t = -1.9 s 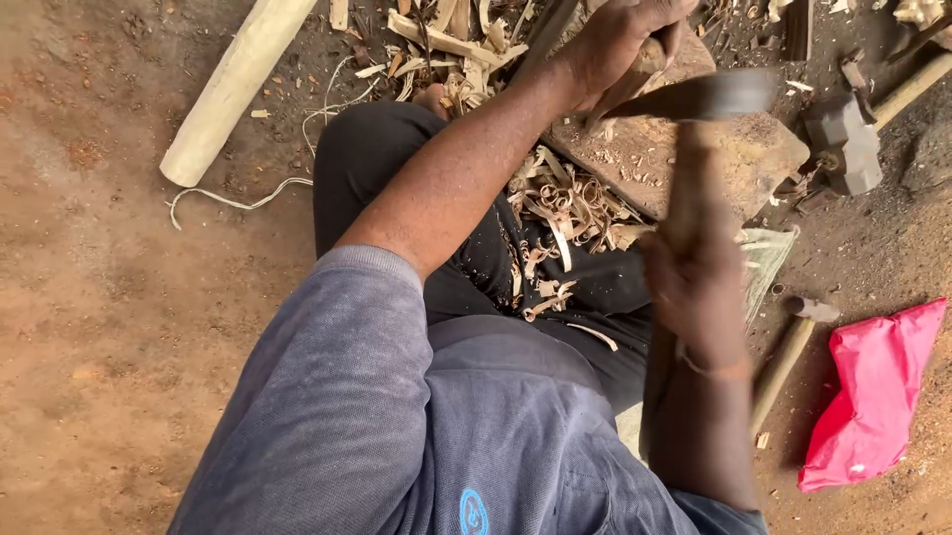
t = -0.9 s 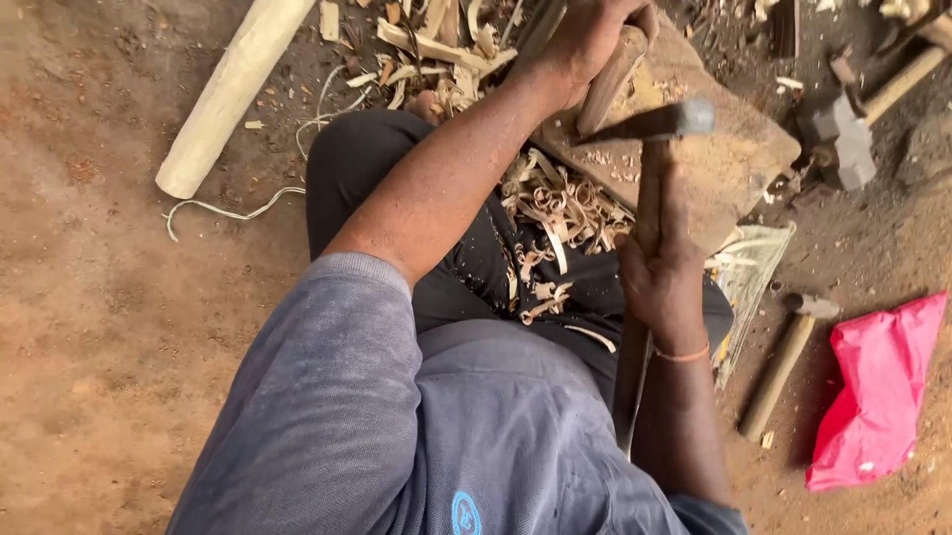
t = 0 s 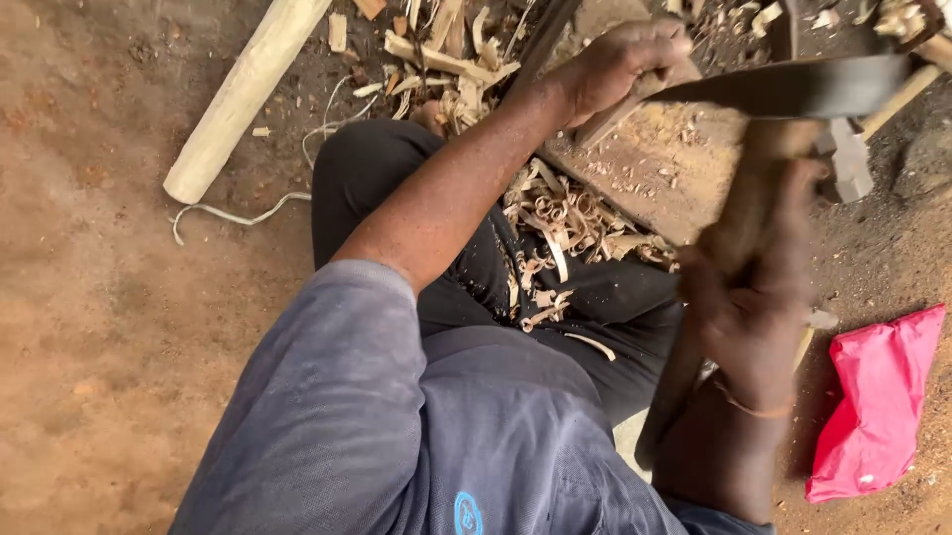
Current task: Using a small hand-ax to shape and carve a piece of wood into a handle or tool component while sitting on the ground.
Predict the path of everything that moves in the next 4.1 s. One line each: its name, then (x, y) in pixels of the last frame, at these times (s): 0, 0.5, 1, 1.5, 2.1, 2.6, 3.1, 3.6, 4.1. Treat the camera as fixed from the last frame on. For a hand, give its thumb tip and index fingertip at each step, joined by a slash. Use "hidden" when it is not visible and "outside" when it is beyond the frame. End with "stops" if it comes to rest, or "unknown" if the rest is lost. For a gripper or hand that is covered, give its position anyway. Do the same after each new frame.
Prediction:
hand adze with wooden handle: (739, 223) (797, 230) (783, 235) (749, 234) (647, 216) (673, 221) (654, 237) (752, 231) (676, 213)
left hand: (671, 56)/(657, 71) (676, 55)/(678, 62) (681, 48)/(658, 71) (679, 44)/(660, 69) (682, 35)/(667, 55) (662, 35)/(652, 58) outside/(654, 57) (675, 34)/(644, 71) (662, 32)/(647, 58)
right hand: (692, 257)/(797, 181) (728, 257)/(870, 186) (720, 252)/(861, 164) (692, 257)/(805, 189) (632, 253)/(671, 167) (650, 251)/(705, 172) (624, 263)/(694, 191) (698, 262)/(821, 181) (649, 245)/(715, 164)

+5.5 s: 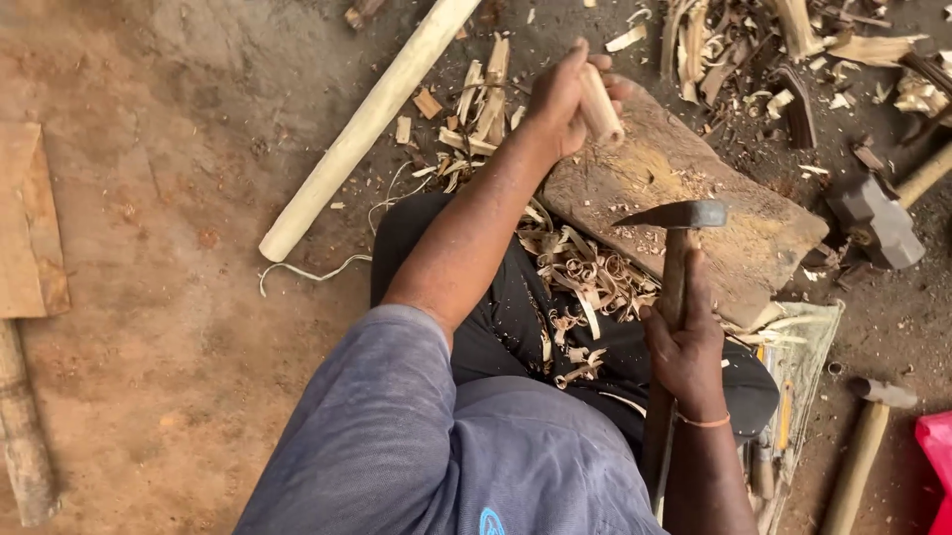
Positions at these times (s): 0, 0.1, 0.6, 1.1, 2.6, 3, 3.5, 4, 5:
hand adze with wooden handle: (672, 290) (673, 291) (676, 271) (661, 240) (704, 259) (697, 241) (686, 246) (651, 250) (661, 208)
short carved wooden peg: (598, 106) (600, 105) (576, 137) (594, 118) (598, 151) (598, 154) (602, 153) (601, 148) (593, 100)
left hand: (581, 39)/(612, 64) (583, 33)/(608, 58) (575, 131)/(558, 124) (601, 105)/(613, 95) (629, 124)/(627, 132) (631, 122)/(628, 135) (635, 114)/(629, 128) (630, 104)/(626, 122) (598, 32)/(589, 58)
right hand: (647, 309)/(702, 247) (646, 310)/(699, 249) (647, 298)/(702, 238) (639, 272)/(675, 212) (663, 277)/(741, 203) (661, 269)/(725, 189) (653, 267)/(727, 193) (632, 281)/(674, 199) (629, 240)/(666, 180)

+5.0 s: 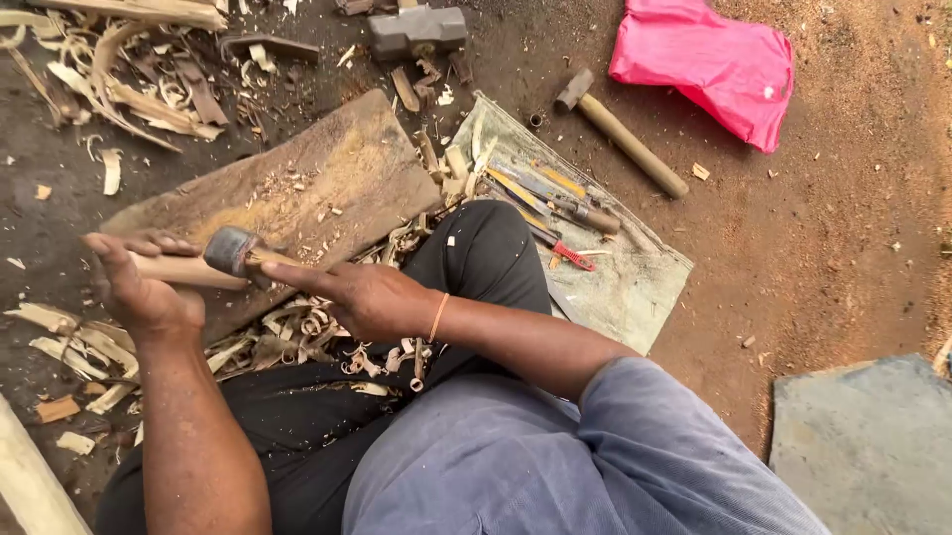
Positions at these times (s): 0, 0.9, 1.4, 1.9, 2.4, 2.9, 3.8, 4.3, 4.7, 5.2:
hand adze with wooden handle: (305, 275) (368, 301) (286, 311) (287, 309) (319, 299) (280, 318) (296, 315) (309, 316) stops
short carved wooden peg: (181, 269) (247, 268) (218, 285) (232, 276) (233, 273) (238, 264) (225, 281) (220, 290) (229, 283) (222, 277)
left hand: (96, 251)/(138, 252) (218, 235)/(241, 229) (200, 242)/(221, 258) (212, 240)/(229, 253) (207, 239)/(220, 235) (201, 228)/(234, 235) (211, 242)/(221, 257) (207, 249)/(211, 259) (206, 250)/(215, 246) (188, 236)/(206, 240)
right hand: (327, 308)/(270, 268) (376, 326)/(343, 247) (317, 322)/(230, 280) (321, 324)/(223, 285) (343, 333)/(271, 277) (302, 335)/(217, 288) (329, 328)/(247, 273) (327, 333)/(257, 280) (332, 333)/(254, 288) (332, 321)/(253, 281)

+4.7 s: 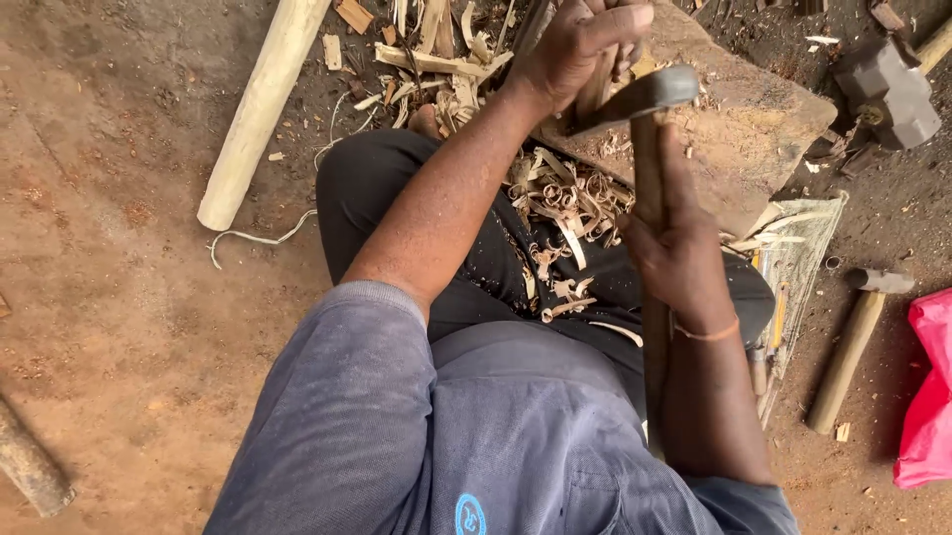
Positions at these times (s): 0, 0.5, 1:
hand adze with wooden handle: (650, 196) (665, 201) (731, 205)
left hand: (641, 29)/(629, 29) (657, 3)/(640, 17) (651, 28)/(631, 40)
right hand: (628, 221)/(669, 128) (645, 214)/(691, 127) (686, 231)/(778, 139)

